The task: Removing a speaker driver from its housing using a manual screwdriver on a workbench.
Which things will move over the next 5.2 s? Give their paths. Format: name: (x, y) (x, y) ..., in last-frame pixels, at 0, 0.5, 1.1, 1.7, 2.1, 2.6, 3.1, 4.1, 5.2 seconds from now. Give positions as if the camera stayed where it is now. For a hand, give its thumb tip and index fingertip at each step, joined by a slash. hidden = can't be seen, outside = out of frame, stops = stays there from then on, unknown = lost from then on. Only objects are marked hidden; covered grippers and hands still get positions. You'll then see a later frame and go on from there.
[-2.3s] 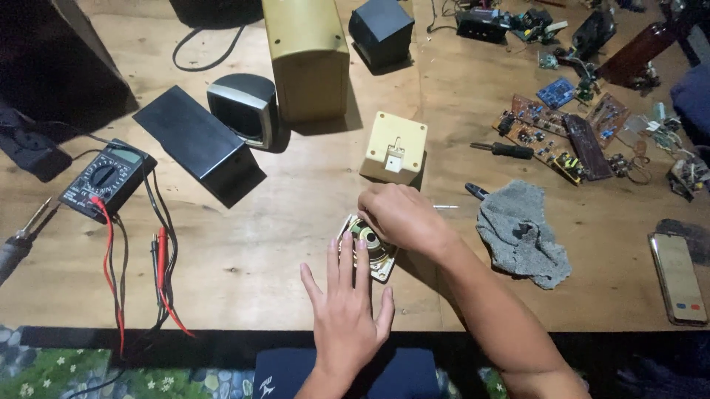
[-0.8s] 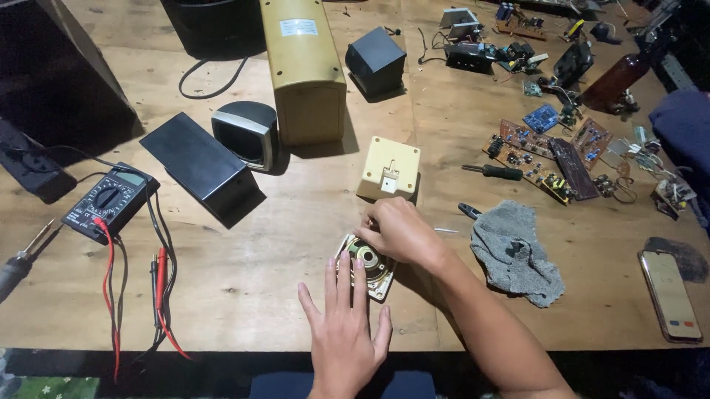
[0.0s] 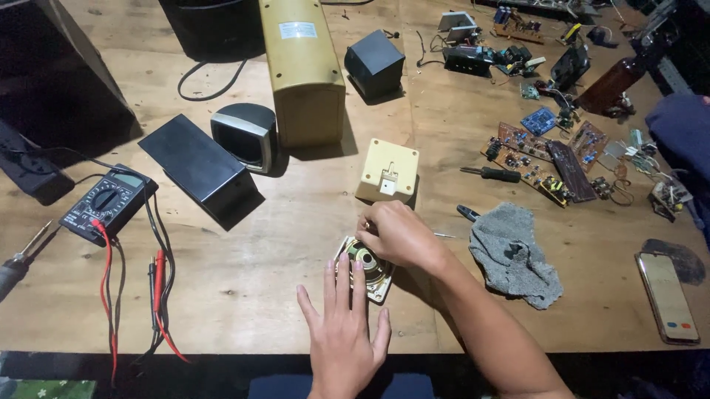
clear-handled screwdriver: (367, 225) (368, 225) (369, 225) (371, 227) (370, 216) (383, 202) (383, 207) (381, 210) (384, 213)
right hand: (363, 229)/(364, 240) (364, 229)/(365, 240) (362, 228)/(364, 237) (367, 229)/(368, 239) (369, 222)/(359, 218) (380, 210)/(373, 176) (375, 219)/(384, 180) (370, 221)/(379, 187) (369, 221)/(386, 192)

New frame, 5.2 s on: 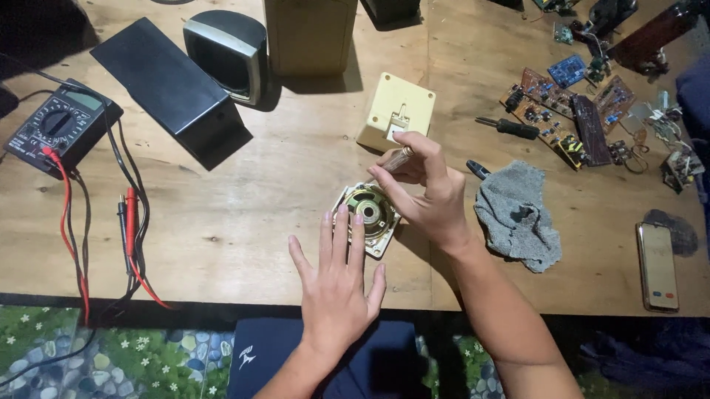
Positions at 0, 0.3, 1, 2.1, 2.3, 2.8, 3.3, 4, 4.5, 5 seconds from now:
right hand: (373, 171)/(397, 138) (372, 173)/(392, 143) (378, 175)/(391, 143) (367, 174)/(391, 155) (379, 180)/(378, 168) (375, 166)/(389, 150) (386, 178)/(379, 164) (379, 177)/(379, 160) (367, 165)/(388, 151) (386, 172)/(381, 163)

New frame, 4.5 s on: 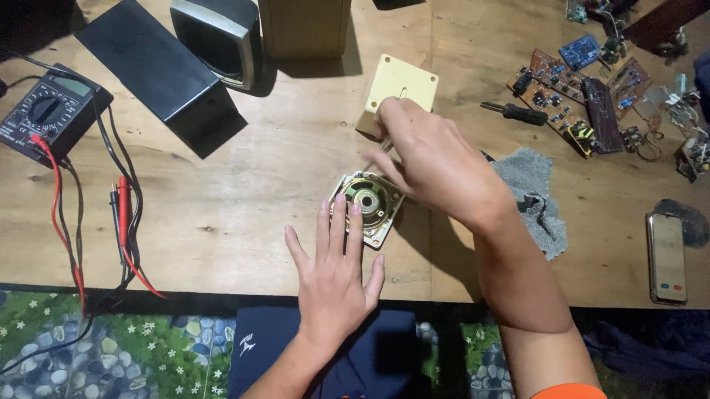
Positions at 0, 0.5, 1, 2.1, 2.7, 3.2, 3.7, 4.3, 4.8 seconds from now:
clear-handled screwdriver: (385, 147) (379, 156) (389, 148) (363, 172) (358, 171) (363, 164) (369, 157) stops
right hand: (366, 153)/(388, 137) (386, 160)/(380, 150) (363, 153)/(390, 135) (357, 183)/(370, 170) (370, 165)/(384, 177) (370, 174)/(386, 177) (354, 171)/(380, 174) (360, 170)/(378, 175) (352, 172)/(376, 177)

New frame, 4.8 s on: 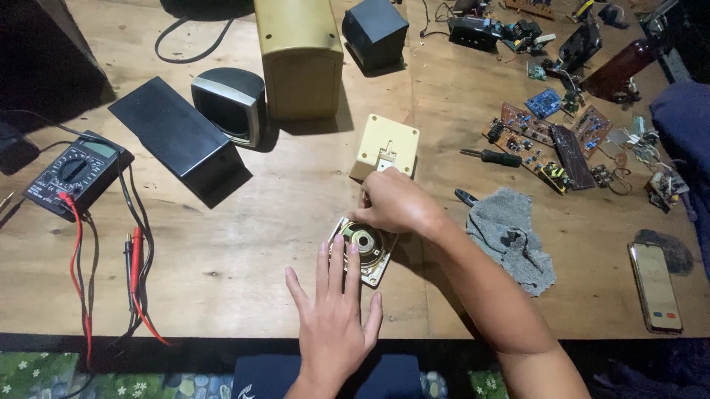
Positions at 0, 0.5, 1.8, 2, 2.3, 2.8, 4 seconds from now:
speaker driver in cream faceplate: (362, 249) (361, 250) (351, 258) (352, 257) (352, 254) (351, 253) (347, 255)
clear-handled screwdriver: (365, 201) (361, 203) (388, 234) (386, 235) (388, 235) (389, 238) (386, 244)
left hand: (378, 294)/(355, 243) (377, 293)/(355, 243) (396, 298)/(341, 237) (408, 285)/(333, 227) (380, 270)/(334, 229) (380, 269)/(336, 227) (378, 275)/(335, 232)
right hand: (348, 217)/(371, 220) (364, 214)/(368, 224) (374, 243)/(371, 245) (378, 249)/(370, 243) (376, 245)/(373, 247) (383, 245)/(371, 245) (380, 252)/(370, 249)

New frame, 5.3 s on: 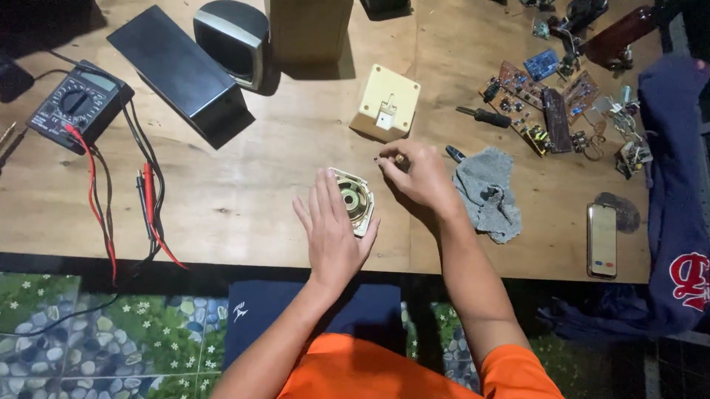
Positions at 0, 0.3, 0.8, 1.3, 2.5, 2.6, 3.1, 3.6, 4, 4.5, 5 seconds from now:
clear-handled screwdriver: (399, 160) (415, 139) (377, 163) (367, 163) (360, 163) (360, 162) (356, 169) (341, 188) (342, 179) (352, 146) (354, 156)
left hand: (374, 220)/(329, 173) (367, 234)/(310, 176) (365, 230)/(320, 184) (365, 230)/(320, 186) (365, 229)/(320, 184) (364, 229)/(320, 184) (365, 230)/(320, 185) (363, 242)/(326, 185) (365, 243)/(330, 185) (369, 226)/(334, 180) (369, 226)/(334, 180)
right hand: (385, 161)/(379, 154) (407, 141)/(398, 132) (374, 154)/(371, 142) (363, 154)/(362, 143) (346, 159)/(356, 158) (345, 158)/(354, 160) (363, 163)/(365, 158) (321, 192)/(375, 196) (325, 181)/(358, 199) (336, 131)/(356, 134) (340, 150)/(361, 139)

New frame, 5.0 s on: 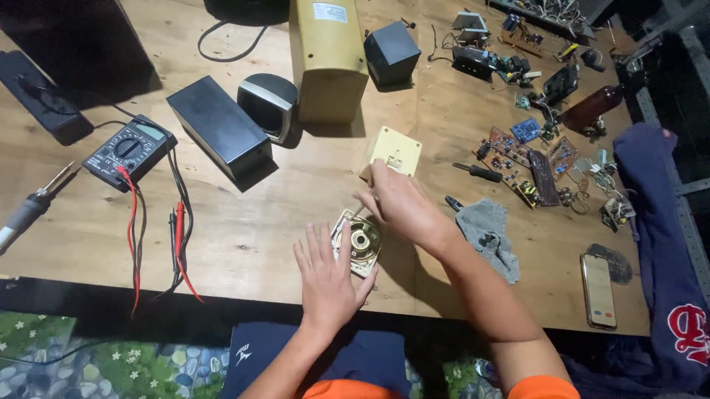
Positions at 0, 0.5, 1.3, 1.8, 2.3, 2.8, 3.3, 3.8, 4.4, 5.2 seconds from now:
right hand: (355, 195)/(373, 187) (368, 206)/(367, 202) (362, 208)/(362, 204) (363, 201)/(373, 189) (361, 211)/(364, 197) (362, 214)/(363, 200) (363, 208)/(366, 198) (363, 214)/(363, 205) stops

